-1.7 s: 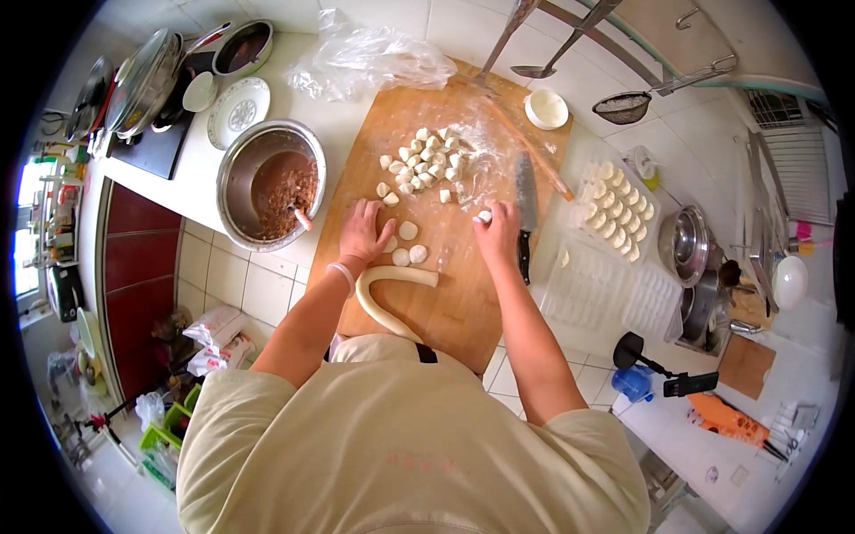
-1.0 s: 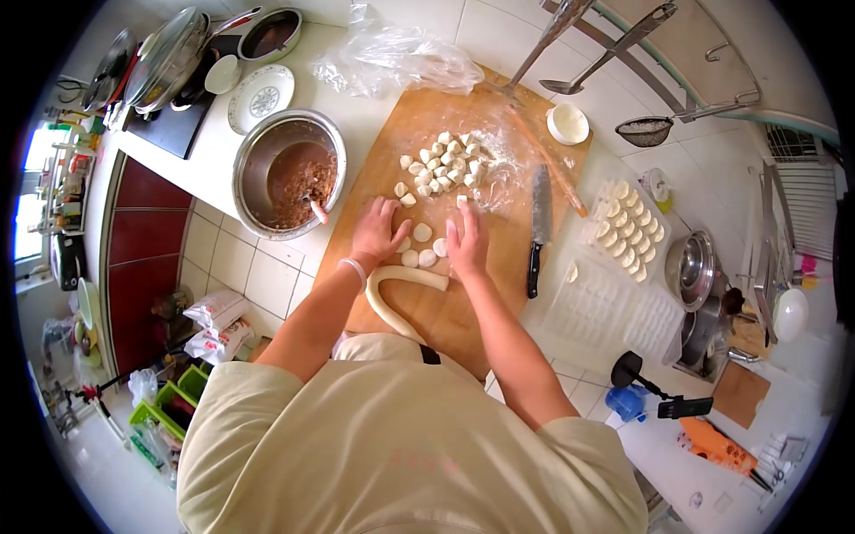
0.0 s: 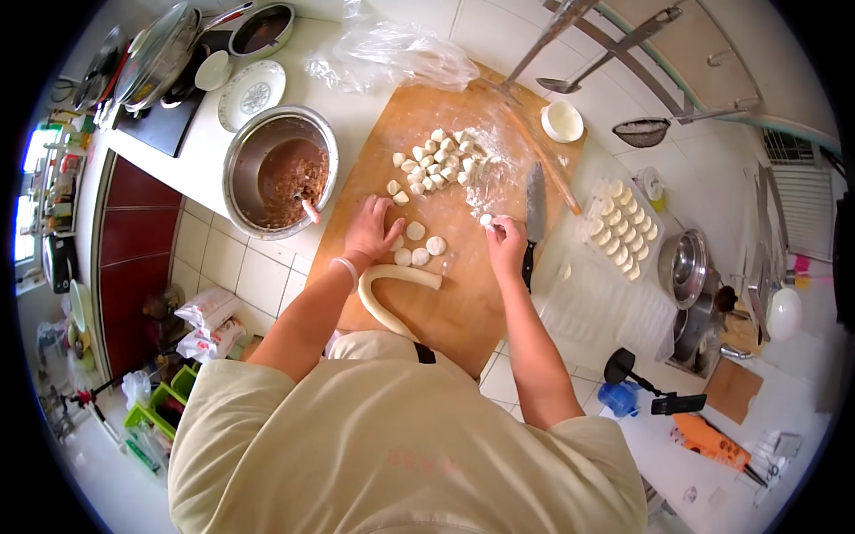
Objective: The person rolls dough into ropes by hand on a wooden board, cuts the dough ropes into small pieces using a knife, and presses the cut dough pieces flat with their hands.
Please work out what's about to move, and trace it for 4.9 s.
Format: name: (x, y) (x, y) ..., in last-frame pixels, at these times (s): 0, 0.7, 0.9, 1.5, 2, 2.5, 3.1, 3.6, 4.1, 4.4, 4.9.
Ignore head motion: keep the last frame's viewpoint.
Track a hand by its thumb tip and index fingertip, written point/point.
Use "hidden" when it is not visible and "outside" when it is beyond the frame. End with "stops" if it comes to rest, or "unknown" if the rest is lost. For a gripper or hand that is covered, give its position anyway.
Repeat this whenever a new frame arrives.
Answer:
small white dough piece: (486, 219) (489, 225) (490, 226) (432, 225) stops
small white dough piece: hidden hidden hidden (485, 183) (489, 226) (498, 228) hidden hidden (444, 235) stops
small white dough piece: hidden hidden hidden hidden hidden hidden hidden hidden hidden (482, 185) (485, 223)
right hand: (486, 229)/(491, 221) (463, 207)/(491, 182) (483, 221)/(502, 202) (479, 191)/(482, 173) (490, 237)/(497, 228) (492, 235)/(504, 222) (495, 226)/(495, 220) (476, 207)/(500, 184) (448, 187)/(444, 170) (481, 191)/(482, 178) (489, 234)/(496, 226)

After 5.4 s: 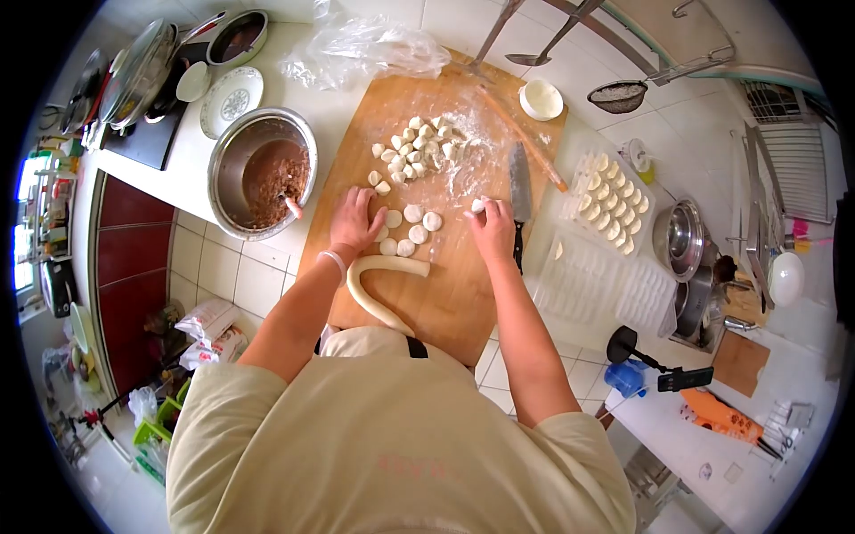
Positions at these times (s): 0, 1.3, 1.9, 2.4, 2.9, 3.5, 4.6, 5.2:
small white dough piece: (414, 212) (414, 212) (414, 212) (414, 212) (414, 212) (414, 212) (414, 212) (383, 192)
small white dough piece: (478, 206) hidden (421, 195) stops
small white dough piece: (382, 187) (382, 187) (453, 176) (476, 196) (450, 194) (409, 190) stops
small white dough piece: (374, 178) (374, 178) (374, 178) (374, 178) (374, 178) hidden (477, 203) hidden
right hand: (472, 213)/(480, 201) (418, 213)/(423, 191) (453, 176)/(454, 165) (472, 201)/(483, 190) (456, 188)/(478, 162) (375, 184)/(372, 179) (467, 196)/(487, 172) (420, 187)/(430, 165)

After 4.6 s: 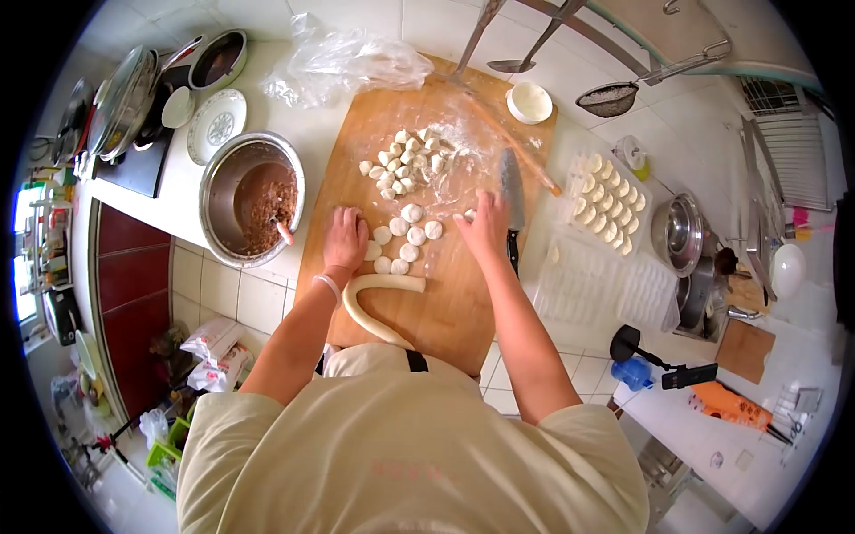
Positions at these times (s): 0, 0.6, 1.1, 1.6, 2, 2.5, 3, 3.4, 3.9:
small white dough piece: (398, 226) (374, 209) (360, 196) stops
small white dough piece: hidden hidden (470, 189) (437, 218) (408, 244) (410, 251) stops
small white dough piece: hidden hidden hidden hidden hidden (451, 194) (470, 201) (441, 212) (461, 220)
left hand: (362, 221)/(359, 214) (364, 221)/(360, 216) (363, 220)/(358, 212) (365, 221)/(361, 214) (363, 221)/(359, 212) (372, 206)/(364, 177) (443, 172)/(428, 129) (420, 164)/(417, 148) (350, 218)/(347, 209)
right hand: (459, 207)/(479, 182) (411, 203)/(420, 180) (465, 197)/(461, 185) (442, 201)/(459, 169) (403, 210)/(409, 184) (450, 201)/(452, 186) (471, 207)/(474, 193) (435, 218)/(435, 206) (456, 227)/(465, 210)

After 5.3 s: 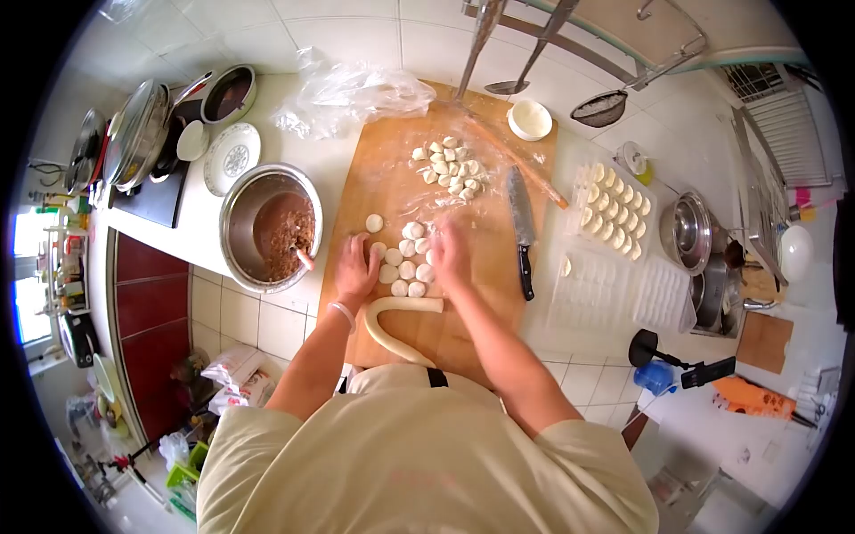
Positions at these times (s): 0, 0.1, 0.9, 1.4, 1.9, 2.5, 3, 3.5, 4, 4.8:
small white dough piece: hidden hidden (467, 198) (440, 211) (467, 237) (465, 236) (446, 237) (425, 239) stops
small white dough piece: hidden hidden hidden hidden hidden hidden hidden (455, 190) (459, 232) (477, 241)
right hand: (429, 241)/(439, 216) (458, 206)/(470, 188) (462, 208)/(469, 188) (443, 216)/(444, 204) (463, 237)/(470, 225) (461, 236)/(467, 228) (453, 223)/(470, 195) (451, 194)/(455, 179) (459, 238)/(461, 229) (463, 250)/(476, 234)

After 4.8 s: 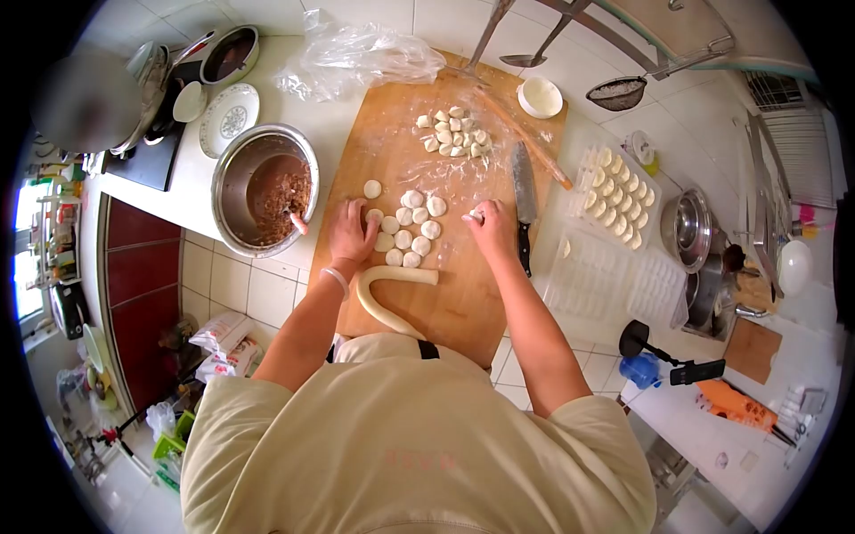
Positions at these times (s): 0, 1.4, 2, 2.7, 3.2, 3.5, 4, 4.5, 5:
small white dough piece: (477, 215) (409, 193) stops
small white dough piece: hidden (458, 184) (475, 204) (426, 192) stops
small white dough piece: hidden hidden hidden (444, 153) (468, 188) (480, 203) (457, 206) (433, 209) (433, 209)
small white dough piece: hidden hidden hidden hidden hidden hidden hidden (434, 150) (482, 197)
right hand: (463, 223)/(477, 207) (456, 189)/(457, 178) (468, 210)/(476, 189) (437, 158)/(445, 144) (464, 190)/(467, 177) (477, 210)/(486, 197) (449, 188)/(472, 159) (430, 159)/(435, 148) (484, 207)/(492, 196)

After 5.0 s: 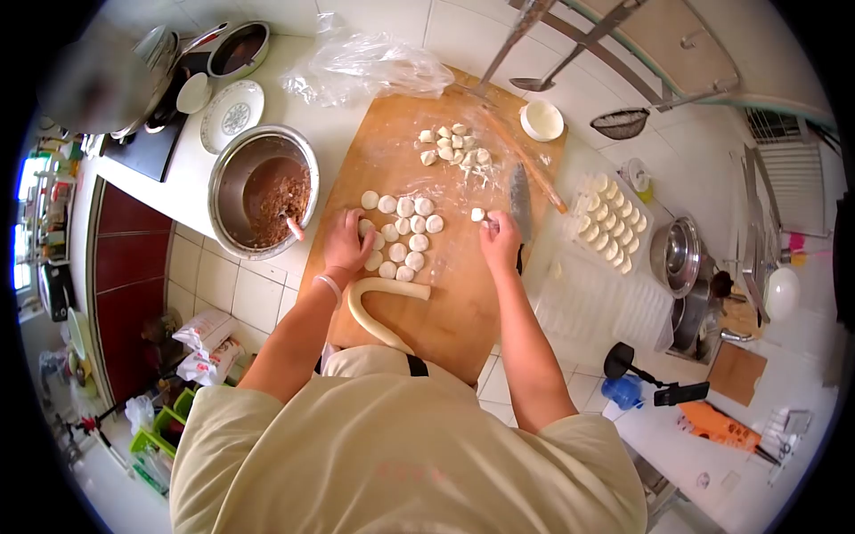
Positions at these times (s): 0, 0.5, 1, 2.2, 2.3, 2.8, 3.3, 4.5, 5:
small white dough piece: (478, 215) hidden hidden (439, 210) stops
small white dough piece: (429, 158) (429, 158) (420, 160) hidden hidden (443, 232) stops
small white dough piece: hidden hidden hidden hidden hidden (484, 205) hidden hidden (451, 225)
right hand: (480, 225)/(488, 215) (449, 203)/(474, 176) (422, 161)/(428, 145) (449, 211)/(467, 186) (430, 210)/(440, 183) (475, 209)/(483, 195) (457, 202)/(483, 176) (461, 197)/(483, 175) (477, 158)/(485, 143)

